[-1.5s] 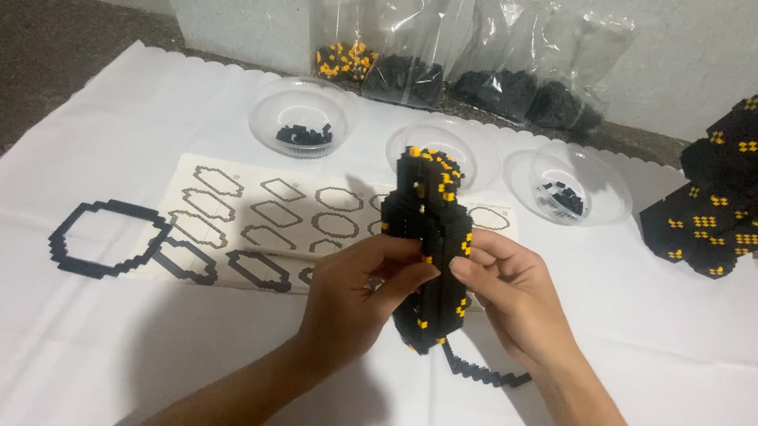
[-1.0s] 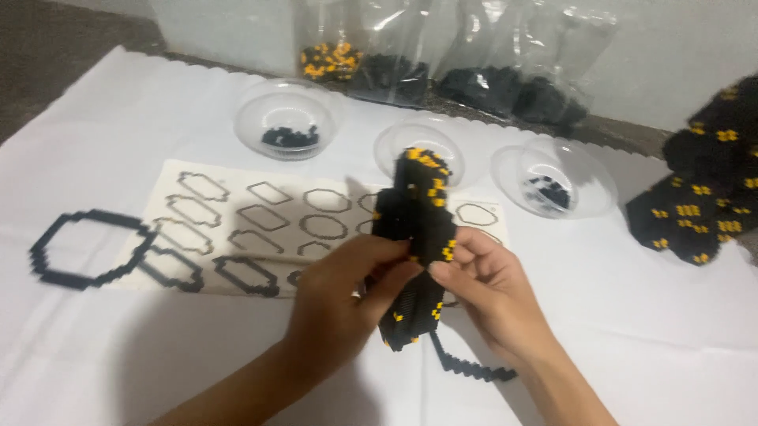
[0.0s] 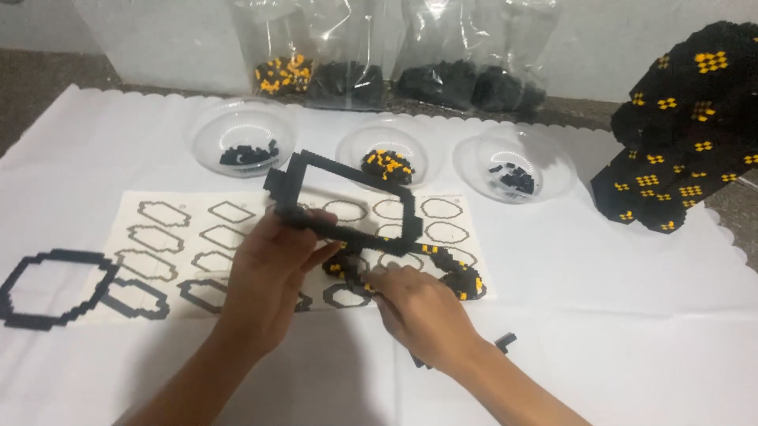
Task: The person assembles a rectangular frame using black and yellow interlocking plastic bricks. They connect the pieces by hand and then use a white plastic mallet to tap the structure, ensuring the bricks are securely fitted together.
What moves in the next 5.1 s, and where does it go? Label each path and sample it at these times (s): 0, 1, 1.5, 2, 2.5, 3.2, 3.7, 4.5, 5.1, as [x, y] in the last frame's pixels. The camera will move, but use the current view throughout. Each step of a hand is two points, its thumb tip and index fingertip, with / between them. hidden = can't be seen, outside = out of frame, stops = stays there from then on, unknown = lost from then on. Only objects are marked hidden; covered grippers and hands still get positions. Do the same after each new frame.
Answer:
black rectangular brick frame: [346, 205] [326, 206] [364, 226] [329, 210] [266, 184] [408, 244] [399, 258] stops
black and yellow brick frame: [409, 270] [411, 212] [394, 229] [411, 212] [400, 247] [403, 258] [399, 268] stops
left hand: [311, 232]/[317, 222] [320, 248]/[319, 227] [353, 272]/[356, 244] [315, 239]/[323, 223] [260, 214]/[270, 201] [356, 273]/[346, 240] [346, 279]/[354, 234] [360, 286]/[359, 231] [363, 294]/[359, 231]
right hand: [384, 297]/[368, 280] [415, 262]/[418, 243] [394, 281]/[389, 273] [417, 257]/[411, 241] [388, 278]/[381, 264] [421, 284]/[430, 206] [418, 297]/[424, 223] stops

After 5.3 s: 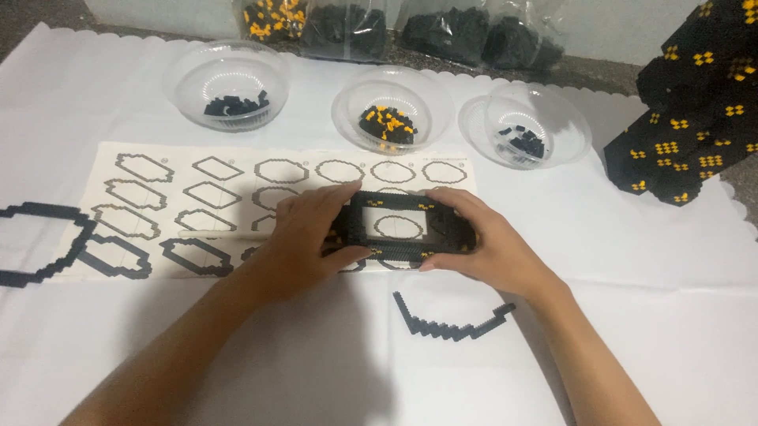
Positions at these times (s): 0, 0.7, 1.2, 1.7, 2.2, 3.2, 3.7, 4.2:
left hand: [361, 251]/[358, 185] [360, 254]/[360, 191] [356, 256]/[361, 189] [371, 245]/[365, 190] [375, 242]/[365, 189] [337, 216]/[344, 199] stops
right hand: [421, 270]/[429, 192] [431, 267]/[439, 184] [430, 266]/[434, 186] [429, 269]/[434, 188] [427, 271]/[436, 191] [466, 239]/[460, 202] [470, 238]/[460, 206] [467, 220]/[460, 191]

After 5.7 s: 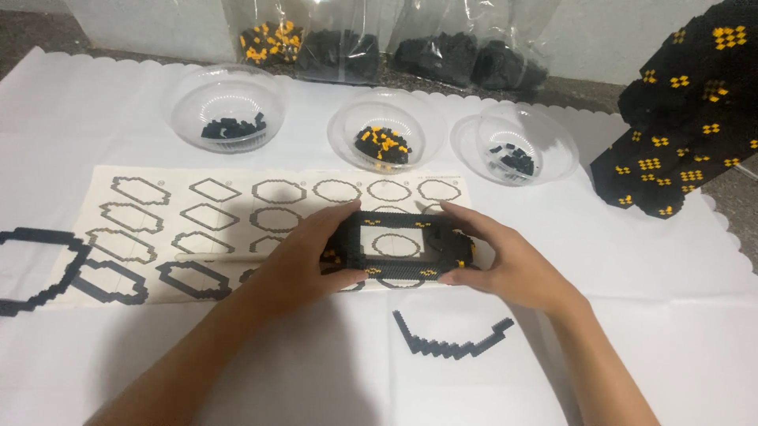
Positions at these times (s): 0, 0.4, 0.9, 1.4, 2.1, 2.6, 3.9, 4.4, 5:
black rectangular brick frame: [398, 243] [401, 244] [397, 244] [398, 245] [400, 245] [403, 226] [403, 234] stops
left hand: [359, 278]/[356, 204] [361, 278]/[355, 201] [360, 279]/[352, 199] [341, 271]/[340, 205] [335, 269]/[339, 211] [337, 254]/[337, 196] [345, 262]/[341, 204] [345, 268]/[346, 213] [328, 256]/[330, 215]
right hand: [445, 283]/[444, 202] [442, 283]/[440, 212] [443, 285]/[440, 213] [446, 285]/[442, 213] [446, 285]/[449, 209] [454, 265]/[456, 205] [448, 268]/[445, 216] [451, 263]/[447, 211] [483, 245]/[478, 208]

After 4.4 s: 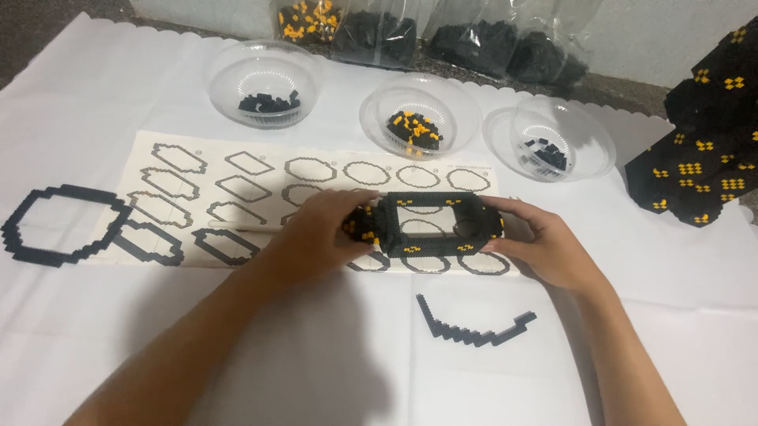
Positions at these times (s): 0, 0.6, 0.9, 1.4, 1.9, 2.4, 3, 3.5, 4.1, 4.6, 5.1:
black rectangular brick frame: [431, 221] [430, 219] [429, 218] [432, 218] [427, 217] [428, 219] [429, 219] [435, 214] [446, 188] [470, 261] [465, 317]
left hand: [372, 247]/[376, 193] [356, 235]/[360, 194] [360, 231]/[360, 191] [369, 246]/[370, 187] [388, 242]/[385, 181] [383, 249]/[386, 186] [388, 243]/[394, 177] [385, 244]/[396, 167] [410, 238]/[392, 162] [408, 247]/[404, 190] [417, 335]/[451, 259]
right hand: [478, 251]/[478, 199] [512, 236]/[509, 198] [498, 251]/[490, 206] [464, 272]/[475, 186] [459, 257]/[472, 185] [460, 260]/[469, 189] [458, 263]/[472, 186] [458, 264]/[489, 170] [482, 218]/[484, 188] [494, 212]/[482, 233] [457, 248]/[459, 297]

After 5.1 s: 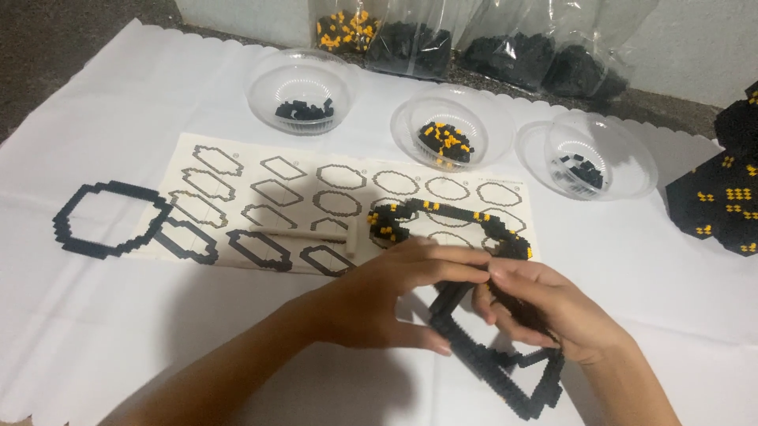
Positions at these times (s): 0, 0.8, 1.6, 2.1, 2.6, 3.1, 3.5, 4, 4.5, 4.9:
black rectangular brick frame: [497, 340] [468, 229] [473, 221] [460, 227] [463, 233] [468, 237] [468, 237] [468, 238] [467, 211] [496, 209]
black and yellow brick frame: [450, 232] [450, 232] [450, 232] [450, 232] [461, 244] [464, 245] [463, 245] [464, 246] [451, 234] [451, 234]
left hand: [447, 355]/[486, 280] [436, 262]/[435, 203] [433, 258]/[419, 179] [427, 254]/[420, 184] [426, 257]/[424, 192] [432, 261]/[438, 206] [430, 264]/[443, 233] [433, 260]/[444, 237] [465, 288]/[443, 259] [475, 305]/[492, 250]
right hand: [490, 267]/[490, 317] [499, 281]/[511, 201] [493, 275]/[526, 199] [489, 270]/[510, 205] [489, 282]/[508, 207] [494, 283]/[509, 207] [495, 284]/[503, 207] [491, 284]/[505, 204] [500, 255]/[470, 242] [520, 236]/[499, 241]

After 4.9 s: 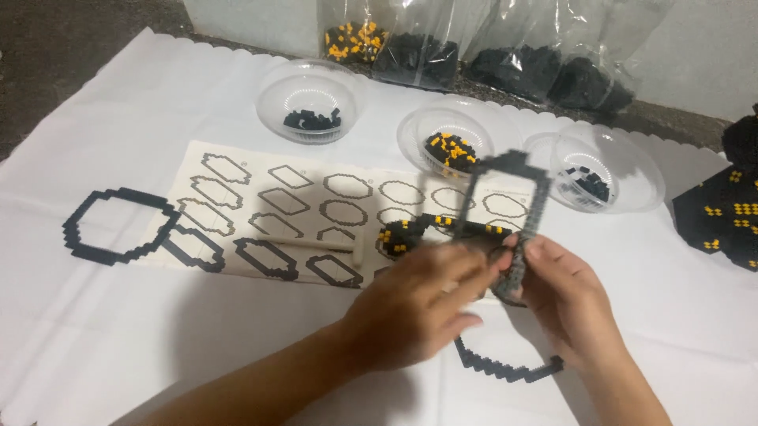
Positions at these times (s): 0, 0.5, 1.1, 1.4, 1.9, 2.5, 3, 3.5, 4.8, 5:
black rectangular brick frame: [502, 221] [507, 221] [486, 287] [474, 250] [476, 246] [472, 246] [468, 248] [466, 249] [481, 234] [484, 230]
black and yellow brick frame: [454, 240] [454, 240] [454, 240] [454, 240] [484, 256] [470, 254] [467, 256] [461, 258] [456, 249] [456, 249]
white plastic mallet: [311, 245] [302, 271] [297, 286] stops
left hand: [481, 317]/[499, 264] [442, 330]/[408, 239] [460, 317]/[449, 218] [460, 297]/[438, 203] [452, 277]/[439, 206] [415, 262]/[423, 210] [423, 277]/[431, 210] [404, 264]/[416, 208] [415, 231]/[423, 210] [415, 228]/[423, 209]
right hand: [527, 249]/[504, 253] [541, 235]/[515, 228] [517, 254]/[503, 289] [518, 286]/[511, 221] [505, 286]/[521, 210] [497, 294]/[512, 215] [493, 295]/[508, 214] [495, 295]/[508, 214] [512, 284]/[522, 209] [514, 283]/[537, 201]

